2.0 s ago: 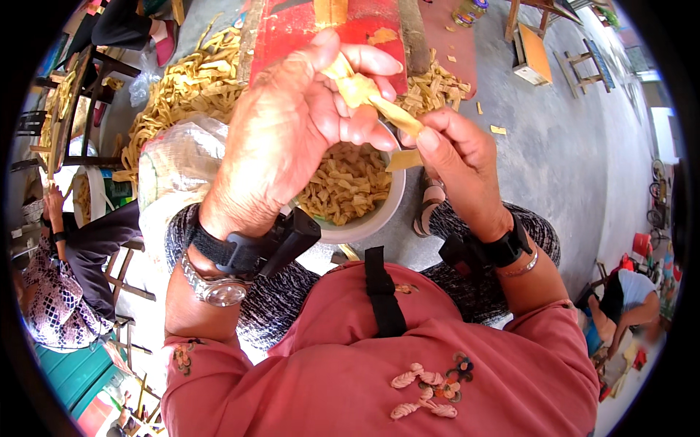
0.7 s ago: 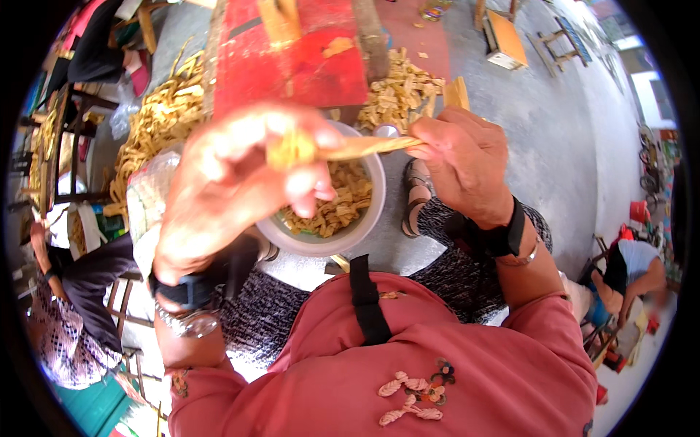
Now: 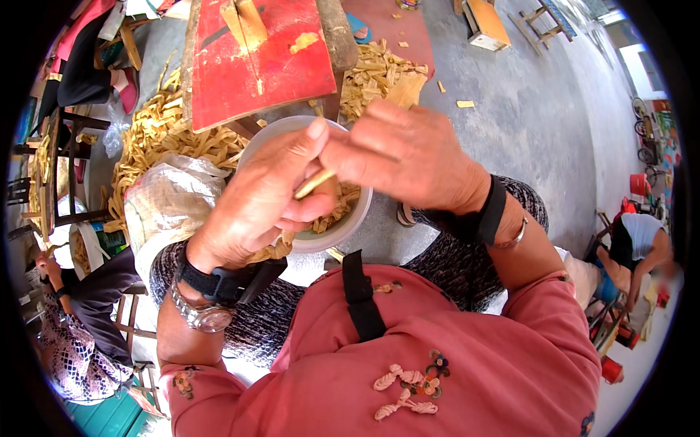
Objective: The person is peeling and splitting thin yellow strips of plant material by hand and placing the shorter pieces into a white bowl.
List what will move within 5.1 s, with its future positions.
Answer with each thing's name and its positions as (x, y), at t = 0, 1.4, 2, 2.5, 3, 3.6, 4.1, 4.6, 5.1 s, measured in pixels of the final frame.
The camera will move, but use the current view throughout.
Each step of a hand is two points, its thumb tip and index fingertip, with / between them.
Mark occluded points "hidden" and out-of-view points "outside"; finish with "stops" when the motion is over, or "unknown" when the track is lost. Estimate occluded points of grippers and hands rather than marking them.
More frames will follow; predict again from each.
yellow knotted strip: (317, 180) (312, 127) (320, 109) (329, 116) (344, 125) (327, 125) (355, 132) (352, 113) (370, 108)
left hand: (323, 125)/(347, 165) (298, 101)/(318, 104) (324, 120)/(338, 117) (337, 135)/(345, 121) (349, 143)/(343, 112) (327, 126)/(338, 110) (349, 145)/(361, 117) (342, 143)/(341, 83) (325, 140)/(317, 81)
right hand: (352, 173)/(340, 157) (325, 151)/(325, 127) (344, 121)/(337, 111) (356, 124)/(359, 114) (346, 126)/(347, 115) (362, 119)/(350, 116) (367, 100)/(356, 114) (391, 68)/(363, 89) (330, 126)/(323, 136)

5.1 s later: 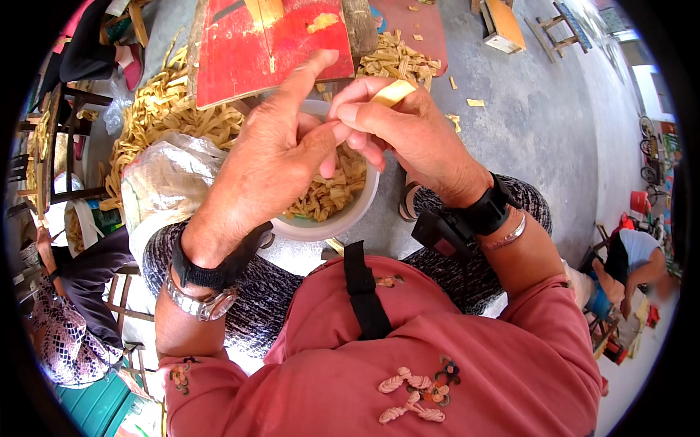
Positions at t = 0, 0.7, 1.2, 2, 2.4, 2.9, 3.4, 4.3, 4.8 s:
yellow knotted strip: (388, 96) (334, 100) (275, 28) (261, 35) (274, 27) (263, 38) (235, 92) hidden hidden
left hand: (337, 126)/(333, 63) (313, 102)/(304, 68) (247, 28)/(249, 31) (249, 33)/(259, 26) (257, 21)/(260, 21) (259, 29)/(262, 33) (219, 44)/(241, 54) (299, 285)/(297, 281) (328, 251)/(328, 249)
right hand: (345, 111)/(336, 122) (354, 80)/(348, 82) (306, 10)/(302, 17) (297, 37)/(321, 47) (292, 14)/(294, 19) (295, 26)/(293, 26) (417, 2)/outside (394, 52)/(393, 49) (419, 94)/(415, 85)

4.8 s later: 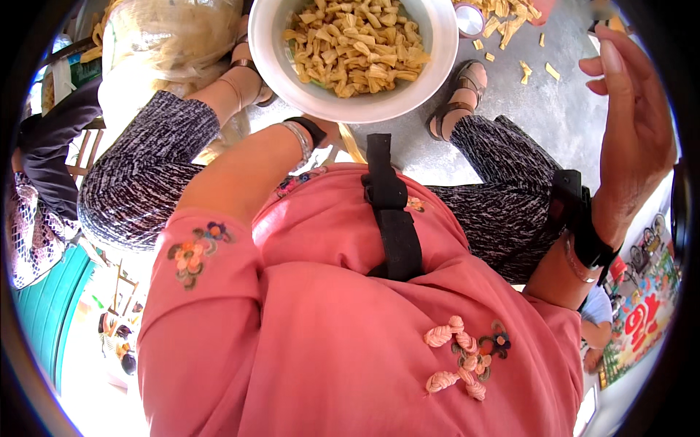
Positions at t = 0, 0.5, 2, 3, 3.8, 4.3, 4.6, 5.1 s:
long yellow strip: (350, 142) (350, 142) (525, 35) hidden (585, 45) hidden hidden hidden
left hand: (329, 135)/(330, 132) (323, 125)/(321, 122) (338, 11)/(352, 3) (663, 269)/(498, 242) unknown
right hand: (600, 54)/(597, 39) (558, 56)/(559, 40) unknown

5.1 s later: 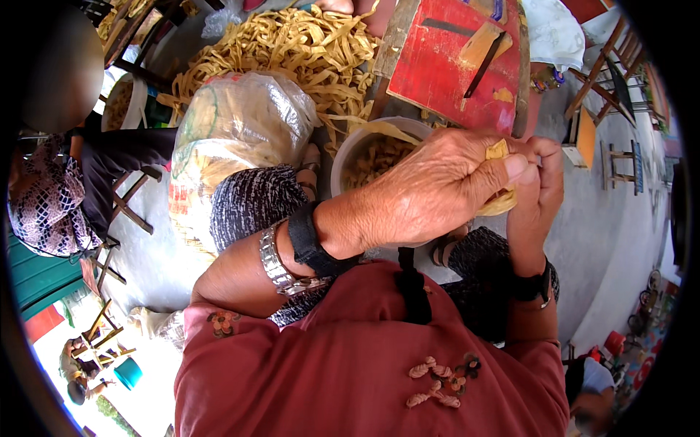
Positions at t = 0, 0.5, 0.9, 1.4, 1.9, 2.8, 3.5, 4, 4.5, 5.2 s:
long yellow strip: (499, 186) (476, 173) (457, 156) (465, 149) (472, 148) (458, 169) (503, 199) hidden hidden (484, 196)
left hand: (525, 167)/(521, 172) (492, 116)/(518, 166) (480, 106)/(501, 153) (478, 91)/(484, 133) (466, 104)/(468, 114) (467, 177)/(457, 177) (503, 126)/(507, 135) (478, 136)/(489, 134) (495, 151)/(512, 140) (479, 203)/(501, 159)
right hand: (527, 164)/(519, 149) (540, 177)/(528, 187) (495, 173)/(476, 182) (488, 186)/(482, 199) (501, 180)/(499, 195) (485, 184)/(494, 186) (508, 190)/(496, 182) (493, 168)/(488, 156) (494, 160)/(493, 142) (508, 174)/(479, 162)

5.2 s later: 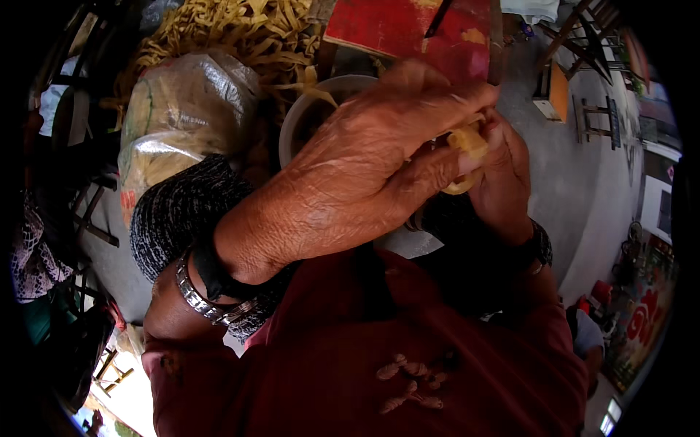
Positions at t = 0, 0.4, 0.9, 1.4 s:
long yellow strip: (465, 153) (459, 149) (473, 167) (434, 114)
left hand: (461, 163)/(485, 102) (497, 146)/(466, 86) (514, 104)/(512, 150) (446, 19)/(481, 104)
right hand: (494, 123)/(452, 110) (485, 122)/(456, 132) (545, 139)/(483, 129) (462, 150)/(441, 152)

